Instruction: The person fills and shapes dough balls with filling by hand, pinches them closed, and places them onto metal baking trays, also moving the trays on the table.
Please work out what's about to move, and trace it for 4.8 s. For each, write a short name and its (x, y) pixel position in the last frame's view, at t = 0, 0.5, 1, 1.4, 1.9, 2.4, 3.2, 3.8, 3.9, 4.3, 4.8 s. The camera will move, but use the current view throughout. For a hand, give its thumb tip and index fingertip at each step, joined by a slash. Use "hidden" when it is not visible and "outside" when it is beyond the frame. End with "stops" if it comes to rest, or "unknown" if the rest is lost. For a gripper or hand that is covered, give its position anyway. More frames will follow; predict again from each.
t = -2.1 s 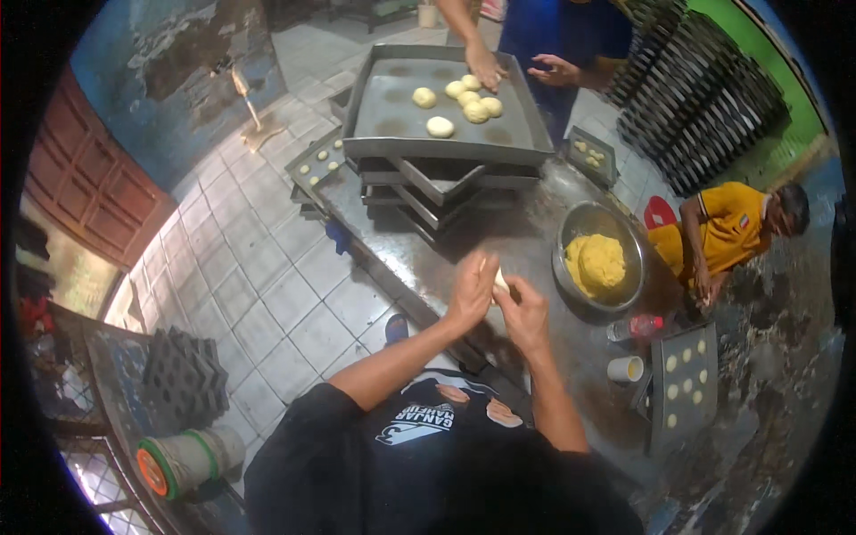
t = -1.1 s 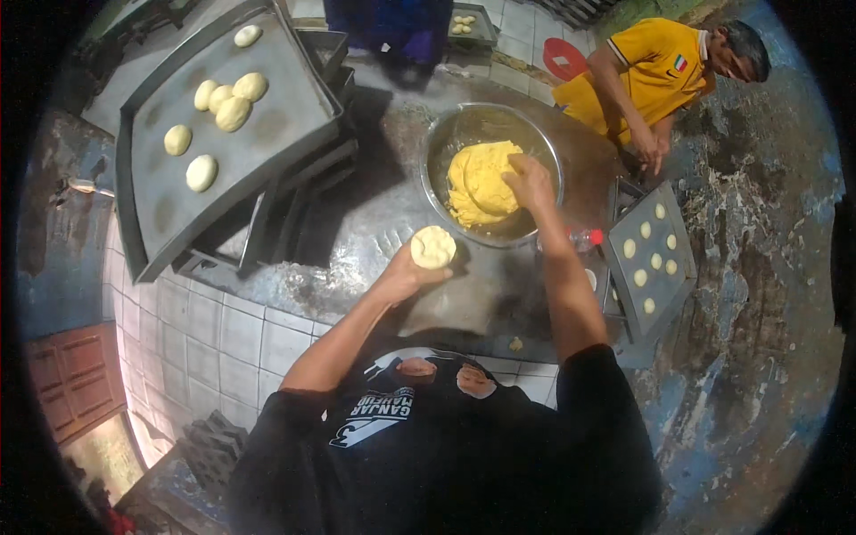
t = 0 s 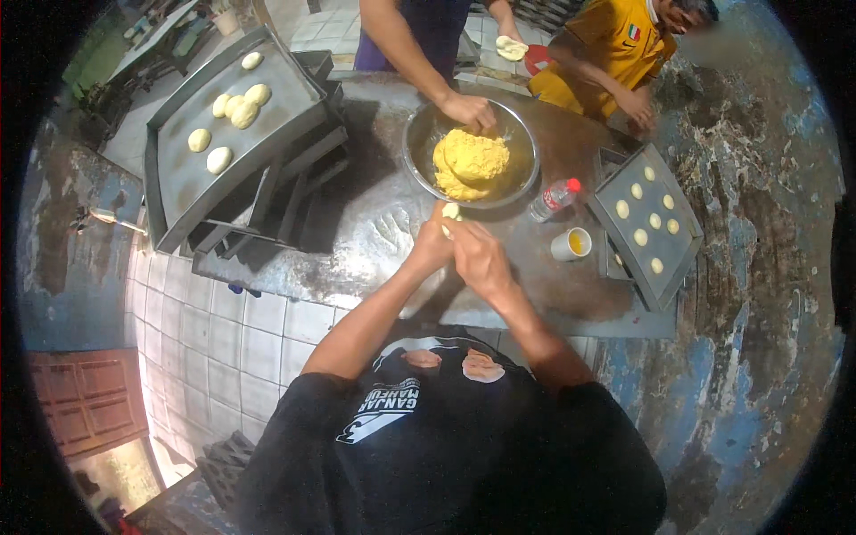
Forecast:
pale dough ball: (451, 214) (474, 281) (419, 325) (353, 305) (171, 175) (178, 182) (189, 191) stops
pale dough ball: (199, 139) (199, 139) (199, 139) (199, 139) (199, 139) (199, 139) (303, 232) (406, 269) (406, 265) (416, 201) (455, 191)
left hand: (471, 232)/(460, 207) (490, 273)/(487, 244) (432, 313)/(422, 278) (325, 279)/(359, 244) (181, 269)/(168, 248) (169, 307)/(163, 295) (255, 226)/(280, 223) (415, 276)/(412, 258) (419, 276)/(422, 258) (427, 208)/(418, 180) (462, 196)/(451, 179)
right hand: (463, 231)/(462, 204) (494, 268)/(504, 250) (435, 310)/(426, 277) (354, 302)/(358, 270) (186, 180)/(191, 168) (198, 204)/(187, 192) (261, 250)/(252, 231) (414, 262)/(415, 247) (417, 246)/(415, 239) (484, 171)/(483, 165) (458, 200)/(458, 177)

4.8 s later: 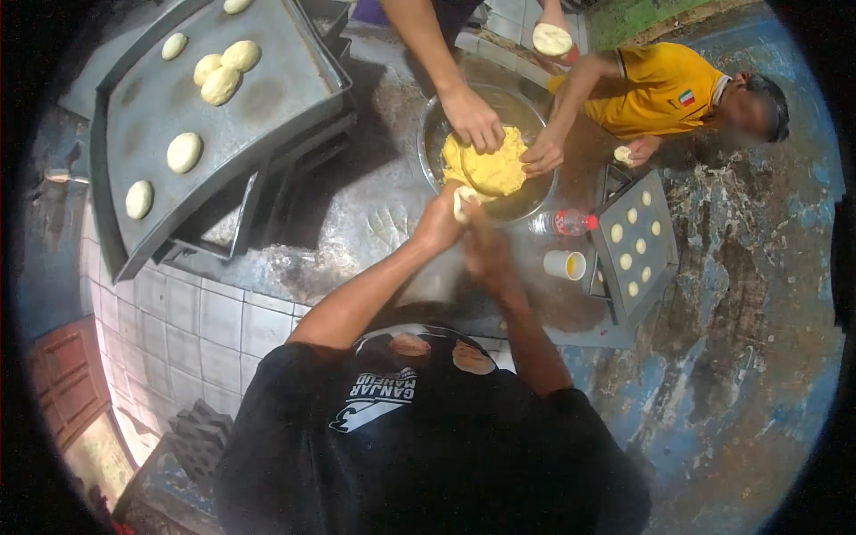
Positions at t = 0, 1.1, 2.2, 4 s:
pale dough ball: (465, 203) (411, 324) (141, 116) (128, 138)
left hand: (476, 214)/(465, 191) (447, 346)/(441, 317) (96, 285)/(84, 257) (410, 283)/(415, 271)
right hand: (475, 224)/(480, 200) (457, 343)/(454, 325) (109, 165)/(118, 143) (449, 306)/(455, 283)

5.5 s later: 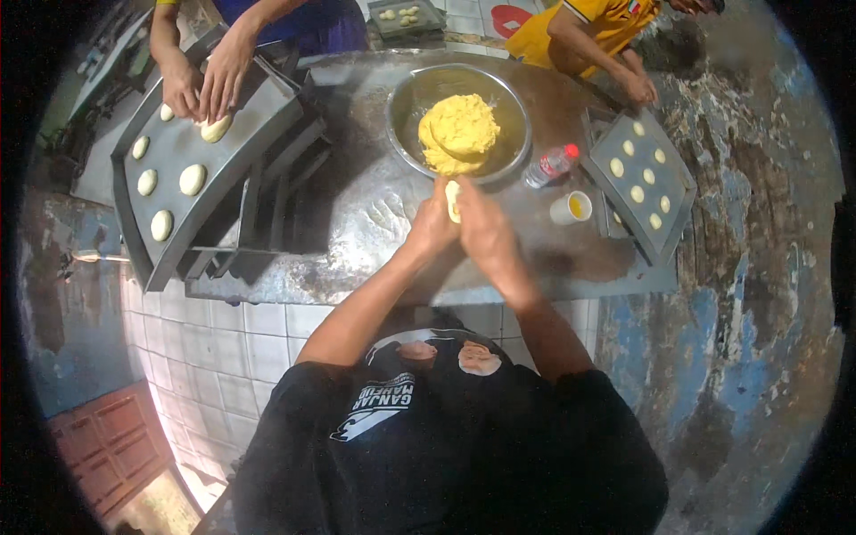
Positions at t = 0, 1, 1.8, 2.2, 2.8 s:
pale dough ball: (453, 201) (437, 339) (399, 302) (278, 265) hidden
left hand: (476, 214)/(461, 188) (453, 335)/(454, 335) (393, 284)/(413, 254) (252, 249)/(261, 200) (177, 249)/(150, 230)
right hand: (464, 209)/(468, 182) (528, 282)/(526, 276) (409, 315)/(417, 277) (267, 229)/(265, 239) (183, 143)/(184, 126)

